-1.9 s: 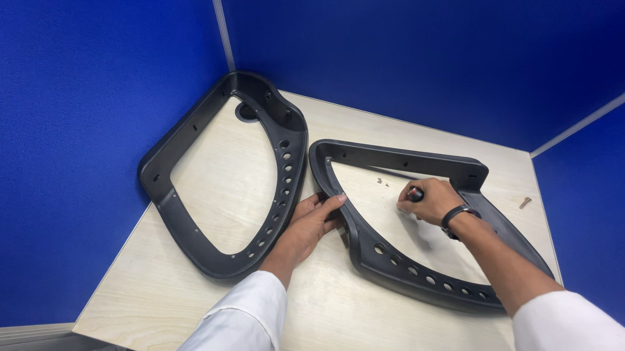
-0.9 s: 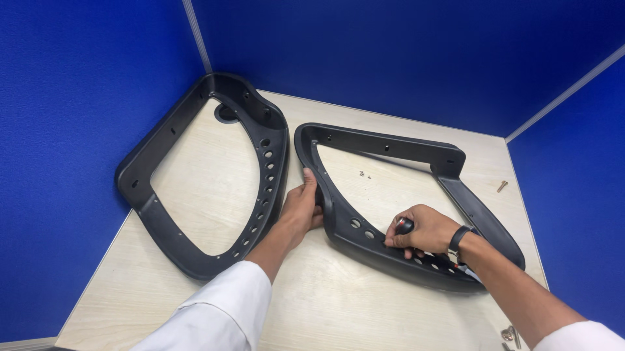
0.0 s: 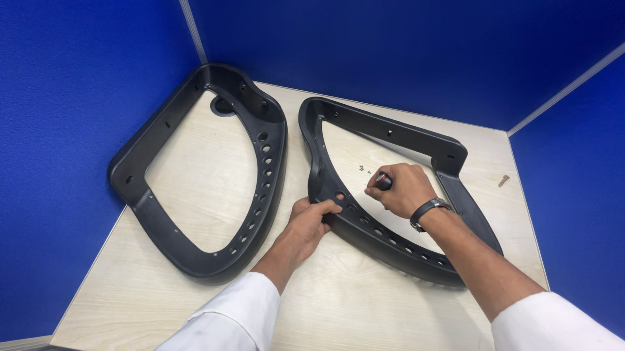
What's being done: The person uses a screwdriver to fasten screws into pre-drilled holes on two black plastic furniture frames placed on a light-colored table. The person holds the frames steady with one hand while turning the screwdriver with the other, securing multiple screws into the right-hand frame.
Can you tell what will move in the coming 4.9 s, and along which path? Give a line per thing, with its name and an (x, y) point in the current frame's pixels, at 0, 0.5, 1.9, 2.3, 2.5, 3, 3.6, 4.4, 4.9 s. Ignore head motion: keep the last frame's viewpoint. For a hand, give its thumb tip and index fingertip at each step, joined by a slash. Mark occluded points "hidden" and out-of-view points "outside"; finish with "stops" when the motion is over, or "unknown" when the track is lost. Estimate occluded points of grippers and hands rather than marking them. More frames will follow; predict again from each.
black and red screwdriver: (386, 183) (370, 195) (379, 195) (393, 183) (410, 158) (390, 143) (382, 147) (378, 149) (377, 151)
left hand: (339, 206)/(342, 198) (341, 207)/(342, 201) (350, 196)/(337, 205) stops
right hand: (369, 193)/(373, 192) (356, 197)/(354, 192) (359, 206)/(357, 196) (389, 195)/(368, 172) (401, 155)/(395, 114) (397, 126)/(406, 86) (386, 133)/(392, 92) (376, 138)/(384, 97) (376, 143)/(377, 103)

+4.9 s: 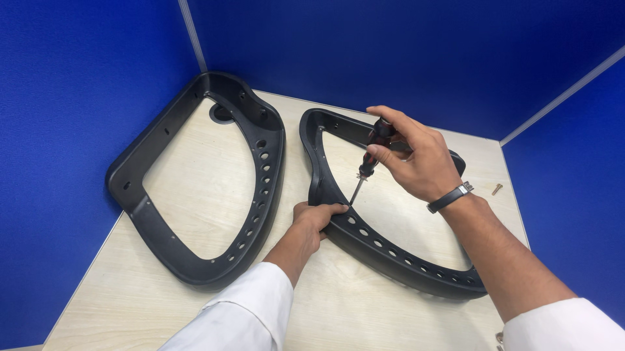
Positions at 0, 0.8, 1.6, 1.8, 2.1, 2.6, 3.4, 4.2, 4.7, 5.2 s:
right hand: (370, 153)/(370, 113) (359, 157)/(363, 118) (363, 155)/(359, 112) (356, 156)/(358, 117) (363, 150)/(357, 108) (367, 152)/(361, 111) (361, 156)/(363, 116) (360, 154)/(364, 110) (363, 157)/(361, 118) (369, 157)/(363, 119)

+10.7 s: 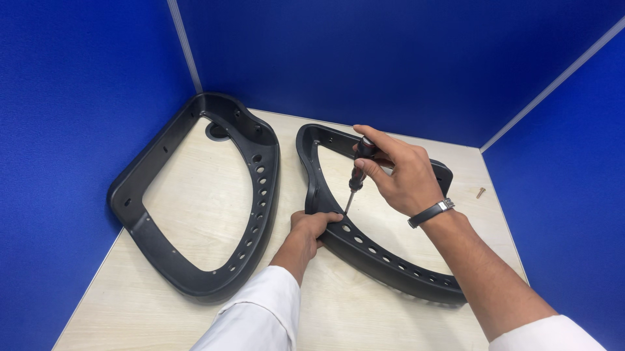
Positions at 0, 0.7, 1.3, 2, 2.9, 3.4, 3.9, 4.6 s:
right hand: (358, 165)/(356, 128) (354, 164)/(354, 128) (356, 166)/(358, 129) (359, 163)/(361, 131) (357, 168)/(358, 133) (354, 169)/(360, 132) (359, 172)/(360, 135) (370, 173)/(354, 148)

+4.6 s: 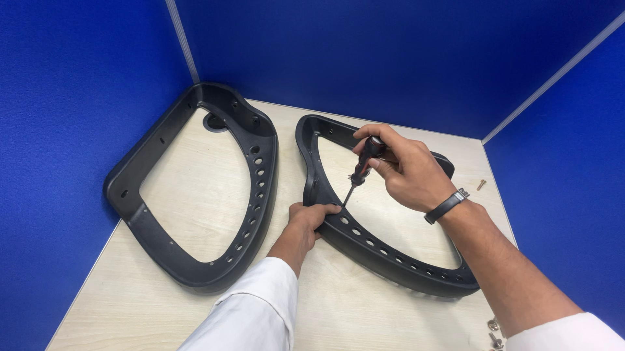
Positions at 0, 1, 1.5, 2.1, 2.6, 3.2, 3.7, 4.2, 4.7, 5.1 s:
black and red screwdriver: (361, 170) (363, 167) (360, 167) (359, 166) (360, 166) (354, 167) (354, 167) (353, 166) (348, 166) (356, 165)
right hand: (371, 165)/(355, 140) (358, 157)/(366, 124) (362, 159)/(360, 125) (363, 156)/(365, 123) (359, 156)/(358, 123) (354, 154)/(354, 131) (348, 152)/(353, 124) (352, 160)/(354, 122) (349, 160)/(342, 124) (352, 155)/(360, 117)

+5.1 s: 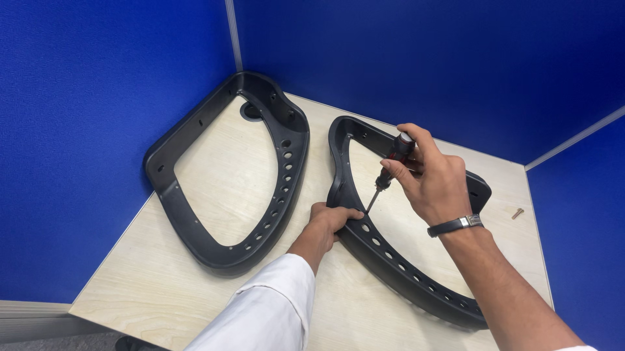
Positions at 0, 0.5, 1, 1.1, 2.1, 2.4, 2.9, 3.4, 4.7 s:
left hand: (358, 214)/(339, 213) (360, 214)/(341, 213) (359, 215)/(340, 214) (358, 214)/(341, 214) (359, 215)/(338, 215) (359, 216)/(344, 218) (360, 218)/(343, 221) (363, 222)/(353, 224) (357, 230)/(347, 217)
right hand: (384, 163)/(398, 125) (390, 165)/(384, 135) (392, 163)/(385, 137) (390, 163)/(386, 141) (384, 171)/(381, 144) (388, 171)/(388, 143) (382, 173)/(379, 152) (380, 165)/(383, 137) (385, 161)/(392, 145)

